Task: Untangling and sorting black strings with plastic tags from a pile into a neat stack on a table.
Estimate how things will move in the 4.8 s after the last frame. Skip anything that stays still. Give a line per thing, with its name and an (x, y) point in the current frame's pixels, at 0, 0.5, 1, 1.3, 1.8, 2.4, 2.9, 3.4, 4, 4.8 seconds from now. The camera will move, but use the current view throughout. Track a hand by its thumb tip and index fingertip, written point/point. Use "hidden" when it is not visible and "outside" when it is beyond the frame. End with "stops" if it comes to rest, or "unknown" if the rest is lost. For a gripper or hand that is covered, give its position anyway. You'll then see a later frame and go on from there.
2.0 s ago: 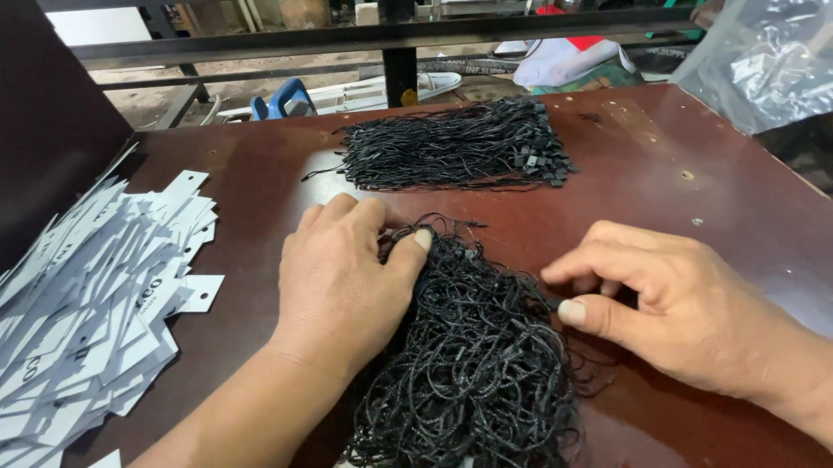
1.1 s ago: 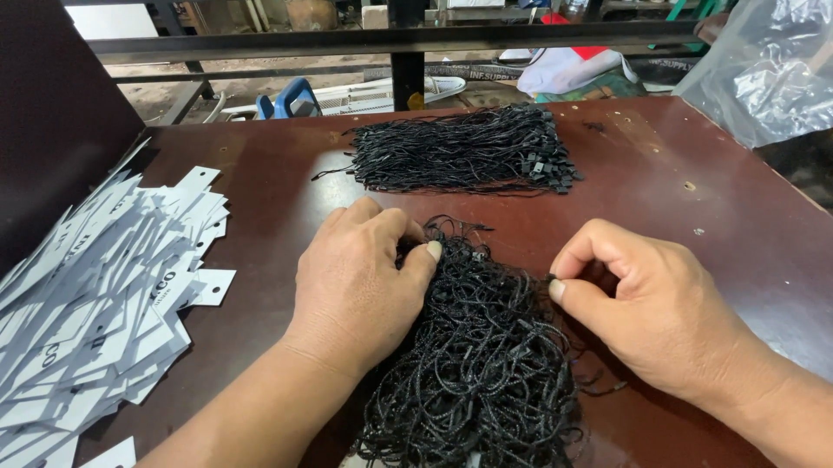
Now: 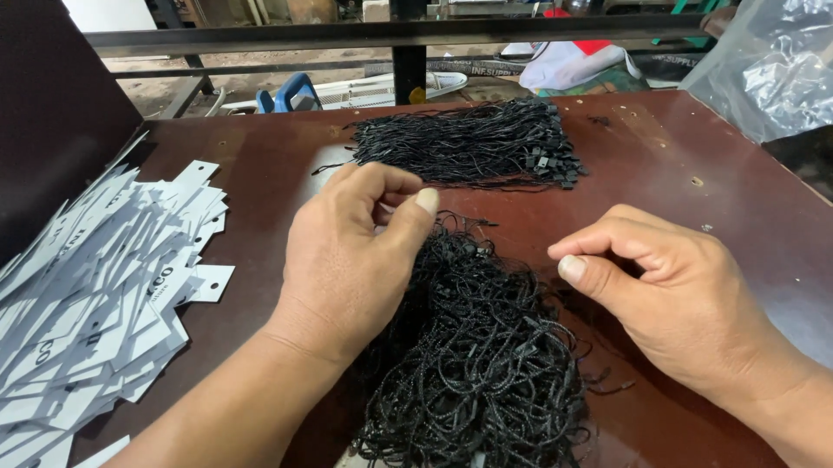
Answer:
black string with plastic tag: (549, 273) (560, 220) (546, 207) (544, 218) (531, 216) (548, 218) (535, 218) (539, 227) (594, 153) (552, 185)
left hand: (425, 198)/(425, 210) (530, 250)/(535, 267) (547, 240)/(536, 266) (523, 238)/(524, 264) (513, 238)/(506, 241) (523, 240)/(520, 260) (459, 231)/(466, 250) (408, 249)/(429, 250) (552, 198)/(536, 237) (516, 189)/(498, 213)
right hand: (565, 265)/(556, 262) (582, 199)/(559, 193) (585, 204)/(580, 183) (578, 212)/(563, 201) (581, 211)/(562, 204) (585, 201)/(577, 199) (606, 208)/(587, 199) (611, 206)/(607, 193) (629, 119)/(648, 93) (614, 198)/(609, 187)

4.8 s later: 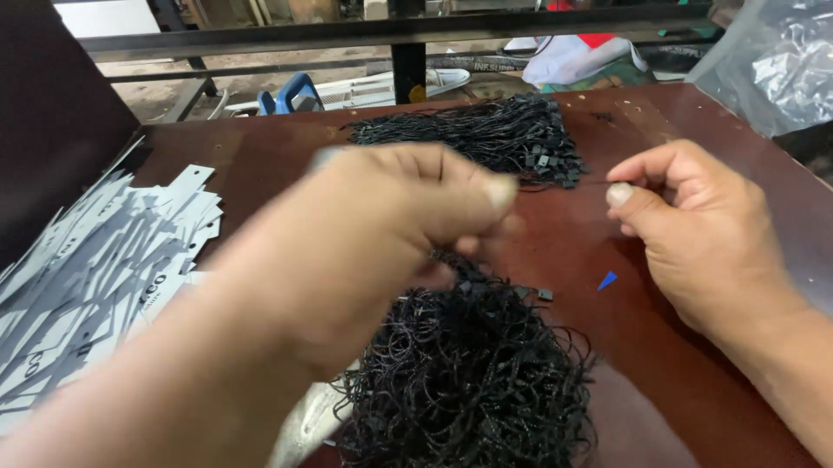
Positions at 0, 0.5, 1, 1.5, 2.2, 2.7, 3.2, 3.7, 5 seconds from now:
black string with plastic tag: (553, 183) (489, 198) (478, 187) (477, 181) hidden hidden hidden hidden hidden
black string with plastic tag: hidden hidden hidden hidden hidden (471, 255) (508, 240) (521, 225) (475, 183)
left hand: (513, 191)/(493, 217) (372, 201)/(368, 224) (362, 189)/(375, 205) (384, 174)/(367, 177) (407, 225)/(408, 229) (422, 234)/(417, 240) (412, 229)/(417, 239) (532, 238)/(518, 226) (357, 184)/(371, 201)
right hand: (619, 195)/(614, 183) (599, 199)/(594, 191) (588, 182)/(573, 190) (571, 174)/(581, 174) (464, 239)/(465, 244) (484, 261)/(476, 251) (531, 219)/(523, 222) (523, 212)/(528, 216) (569, 173)/(578, 178)

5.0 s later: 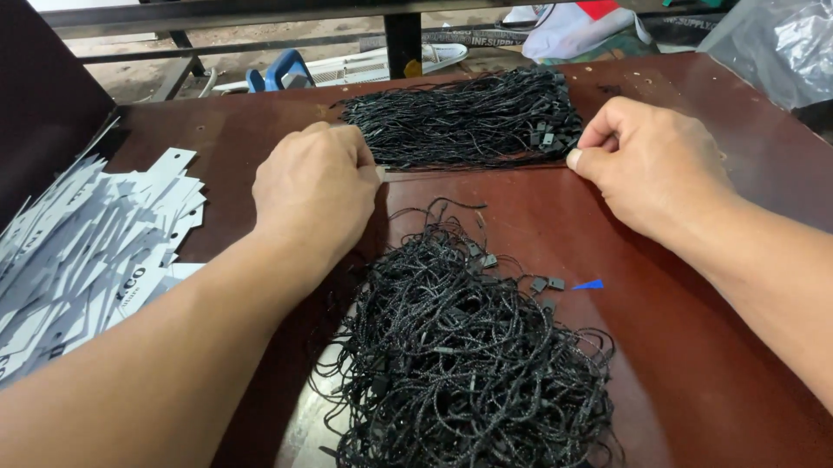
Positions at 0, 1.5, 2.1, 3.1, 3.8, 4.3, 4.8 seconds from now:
black string with plastic tag: hidden (465, 238) (513, 215) (501, 222) (520, 210) (527, 203) (502, 192)
left hand: (350, 168)/(366, 186) (431, 249)/(426, 238) (434, 218)/(434, 226) (485, 218)/(489, 242) (504, 238)/(491, 261) (498, 229)/(484, 251) (449, 198)/(462, 223)
right hand: (576, 155)/(585, 159) (480, 240)/(476, 241) (534, 175)/(536, 205) (499, 231)/(502, 218) (540, 188)/(528, 186) (559, 170)/(552, 176) (545, 195)/(544, 179)

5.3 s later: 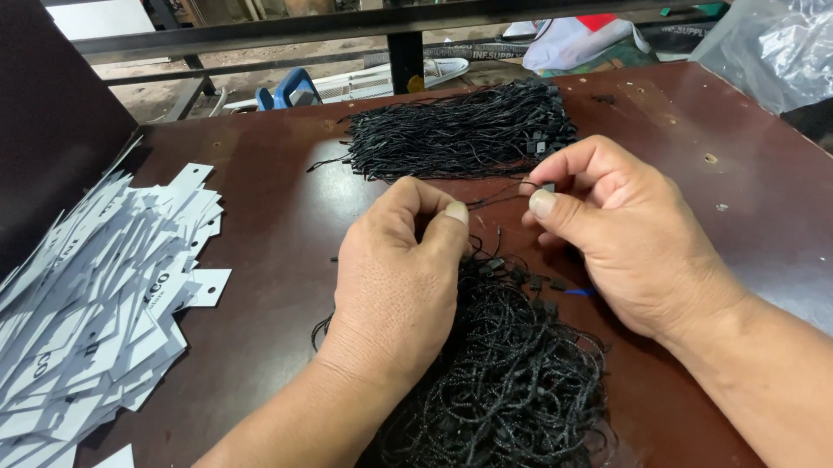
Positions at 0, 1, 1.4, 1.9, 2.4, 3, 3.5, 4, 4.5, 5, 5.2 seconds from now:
black string with plastic tag: (495, 198) (546, 208) (544, 155) (510, 155) (494, 198) (475, 176) (475, 175) hidden hidden hidden hidden
left hand: (454, 210)/(457, 237) (570, 215)/(504, 106) (502, 148)/(509, 176) (390, 150)/(389, 195) (378, 190)/(375, 208) (371, 173)/(371, 183) (373, 173)/(367, 183) (455, 242)/(438, 258) (443, 236)/(434, 254) stops
right hand: (531, 199)/(534, 184) (528, 181)/(525, 163) (572, 136)/(581, 140) (636, 152)/(626, 133) (613, 192)/(614, 198) (571, 164)/(583, 169) (579, 160)/(582, 170) (521, 306)/(520, 295) (519, 312)/(512, 298) (517, 301)/(499, 281) (533, 264)/(537, 272)

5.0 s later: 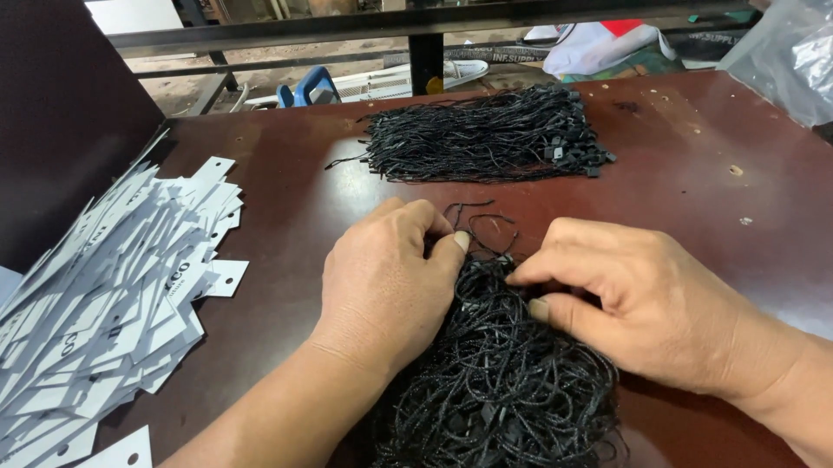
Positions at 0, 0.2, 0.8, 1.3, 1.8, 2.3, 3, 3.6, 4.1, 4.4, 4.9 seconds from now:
black string with plastic tag: hidden hidden hidden hidden (525, 282) (546, 265) (561, 262) (565, 262) (562, 222) (563, 219) (570, 166)
left hand: (457, 237)/(447, 253) (459, 237)/(448, 255) (457, 237)/(447, 253) (458, 236)/(447, 254) (458, 235)/(447, 253) (458, 234)/(447, 254) (458, 233)/(447, 252) (493, 210)/(474, 206) (509, 219)/(497, 254) (552, 200)/(544, 237) (513, 190)/(523, 194)
right hand: (531, 304)/(513, 284) (549, 268)/(551, 276) (548, 266)/(546, 268) (549, 263)/(570, 274) (535, 284)/(557, 298) (580, 260)/(563, 248) (583, 227)/(561, 224) (576, 231)/(578, 231) (605, 186)/(591, 165) (542, 226)/(524, 210) (641, 141)/(622, 138)

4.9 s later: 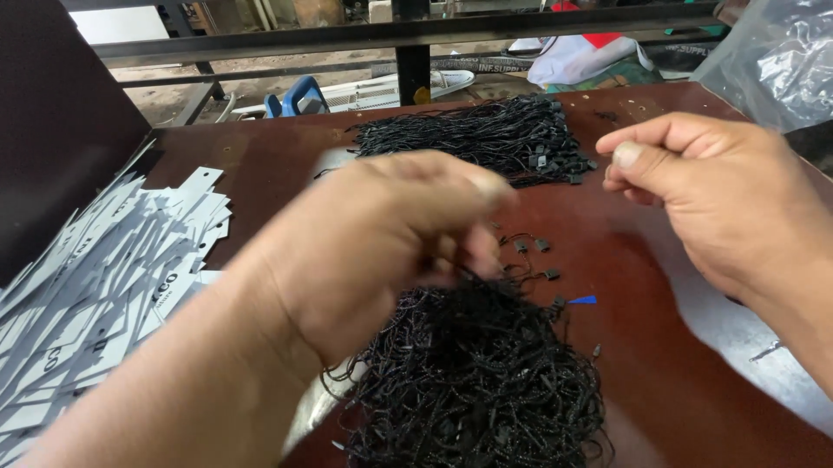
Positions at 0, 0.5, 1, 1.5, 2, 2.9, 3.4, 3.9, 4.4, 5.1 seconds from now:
black string with plastic tag: (553, 175) (496, 181) (485, 190) (484, 185) (486, 169) hidden hidden hidden hidden hidden
left hand: (498, 200)/(508, 203) (380, 182)/(381, 205) (385, 195)/(387, 199) (390, 186)/(387, 196) (369, 168)/(371, 185) (384, 185)/(372, 208) (383, 191)/(379, 208) (378, 198)/(381, 211) (432, 204)/(423, 228) (456, 252)/(434, 271)
right hand: (620, 151)/(602, 148) (604, 178)/(601, 183) (581, 181)/(578, 189) (580, 174)/(585, 182) (611, 160)/(601, 167) (524, 267)/(505, 254) (526, 257)/(518, 239) (534, 253)/(553, 266) (517, 264)/(546, 277) (547, 287)/(564, 300)

